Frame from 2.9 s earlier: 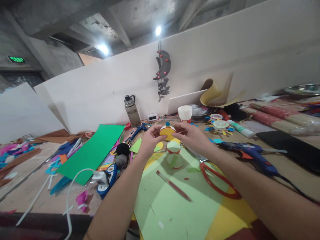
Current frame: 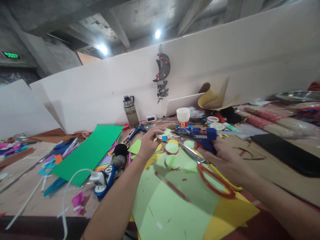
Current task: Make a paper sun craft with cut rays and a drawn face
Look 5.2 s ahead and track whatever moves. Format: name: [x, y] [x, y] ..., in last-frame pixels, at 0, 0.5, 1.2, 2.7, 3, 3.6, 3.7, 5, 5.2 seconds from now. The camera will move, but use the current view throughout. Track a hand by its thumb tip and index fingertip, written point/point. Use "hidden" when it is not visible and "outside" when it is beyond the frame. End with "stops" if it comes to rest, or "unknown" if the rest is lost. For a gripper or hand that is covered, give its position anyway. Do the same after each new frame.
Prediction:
yellow-faced round lid craft: [164, 134] [165, 135] [165, 135] [161, 132] [159, 130] [159, 130] [159, 130] [164, 134] [164, 134]
blue hot glue gun: [202, 135] [201, 137] [202, 137] [245, 147] [236, 153] [243, 157] stops
left hand: [163, 138]/[164, 133] [164, 138]/[165, 135] [164, 138]/[165, 135] [164, 135]/[161, 129] [162, 134]/[159, 128] [162, 133]/[158, 128] [162, 134]/[158, 127] [165, 137]/[163, 133] [166, 138]/[163, 132]
right hand: [197, 145]/[194, 141] [197, 148]/[194, 144] [197, 148]/[195, 146] [244, 152]/[250, 161] [231, 152]/[241, 154] [176, 168]/[173, 161] [173, 170]/[172, 162] [178, 161]/[179, 168] [182, 156]/[179, 160]

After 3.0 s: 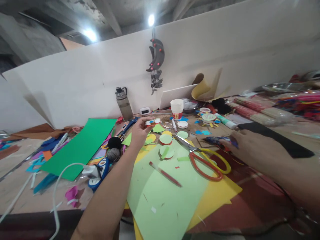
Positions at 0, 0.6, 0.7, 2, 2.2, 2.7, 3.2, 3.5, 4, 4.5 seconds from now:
yellow-faced round lid craft: [153, 122] [152, 122] [152, 122] [157, 126] [158, 126] [161, 129] [166, 135] stops
blue hot glue gun: [223, 141] [230, 144] stops
light green paper strip: hidden hidden hidden [167, 152] [169, 149] [179, 116] [176, 127] [173, 131] [171, 133] [176, 125]
left hand: [155, 126]/[152, 120] [155, 125]/[152, 119] [155, 125]/[152, 119] [158, 129]/[157, 124] [159, 129]/[156, 124] [163, 134]/[159, 127] [167, 138]/[165, 133] [168, 139]/[166, 133] [167, 138]/[165, 131] [167, 138]/[164, 132]
right hand: [220, 140]/[228, 142] [168, 157]/[166, 151] [166, 160]/[165, 153] [171, 152]/[172, 158] [174, 146]/[171, 151] [174, 118]/[176, 120] [177, 123]/[177, 123] [174, 128]/[174, 126] stops

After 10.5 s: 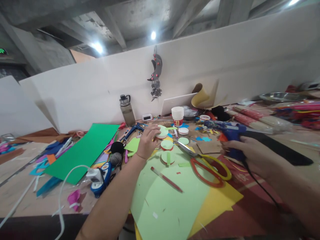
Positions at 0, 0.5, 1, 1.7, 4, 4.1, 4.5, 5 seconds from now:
yellow-faced round lid craft: [162, 132] [162, 131] [161, 131] [161, 131] [156, 129] [156, 128] [155, 129] [158, 129]
blue hot glue gun: [232, 134] [191, 138] [192, 138] [192, 138] hidden [231, 148] stops
left hand: [158, 135]/[162, 133] [157, 135]/[162, 133] [157, 134]/[161, 134] [158, 134]/[161, 133] [151, 133]/[153, 128] [151, 133]/[153, 128] [151, 133]/[152, 127] [154, 134]/[156, 129]
right hand: [221, 142]/[226, 143] [188, 148]/[201, 158] unknown

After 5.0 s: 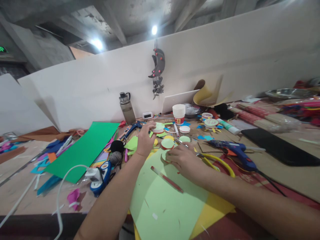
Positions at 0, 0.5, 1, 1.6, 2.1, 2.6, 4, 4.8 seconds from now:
yellow-faced round lid craft: [158, 127] [160, 129] [170, 136] [170, 136] [170, 135] [170, 136] [171, 139] [172, 140]
light green paper strip: [167, 157] [181, 119] [178, 126] [174, 132] [172, 132] [171, 128] [170, 124] [170, 125]
left hand: [154, 133]/[156, 128] [158, 132]/[157, 127] [170, 139]/[169, 133] [172, 140]/[170, 134] [173, 140]/[171, 131] [175, 140]/[171, 133] [172, 134]/[169, 135] [173, 136]/[169, 133]
right hand: [170, 158]/[167, 162] [179, 122]/[176, 124] [182, 124]/[178, 123] [177, 129]/[173, 128] [176, 132]/[172, 130] [176, 130]/[173, 122] [180, 122]/[174, 130] [180, 121]/[174, 130]

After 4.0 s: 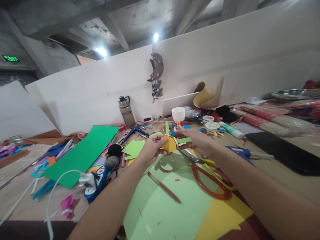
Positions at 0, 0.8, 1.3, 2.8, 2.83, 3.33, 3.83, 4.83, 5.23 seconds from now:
yellow-faced round lid craft: [169, 144] [170, 145] [170, 145] [162, 137] [160, 136] [151, 132] [149, 131] stops
light green paper strip: [184, 141] [186, 144] [186, 144] [173, 128] [171, 128] [160, 123] [157, 122] stops
light green paper strip: [167, 128] [167, 129] [167, 129] [154, 126] [153, 125] [143, 124] stops
red and yellow scissors: [202, 169] [202, 169] [202, 169] [202, 169] [202, 169] [202, 169] [198, 170] [179, 137] [181, 145]
left hand: [169, 139]/[166, 139] [170, 141]/[166, 137] [170, 141]/[167, 139] [162, 134]/[160, 132] [161, 134]/[158, 132] [153, 131]/[150, 130] [150, 129]/[147, 128] stops
right hand: [177, 126]/[171, 134] [177, 125]/[171, 134] [177, 124]/[170, 134] [182, 120]/[174, 125] [181, 121]/[174, 125] [181, 129]/[179, 128] [210, 175]/[196, 156] [177, 136]/[175, 125] [176, 144]/[174, 144]

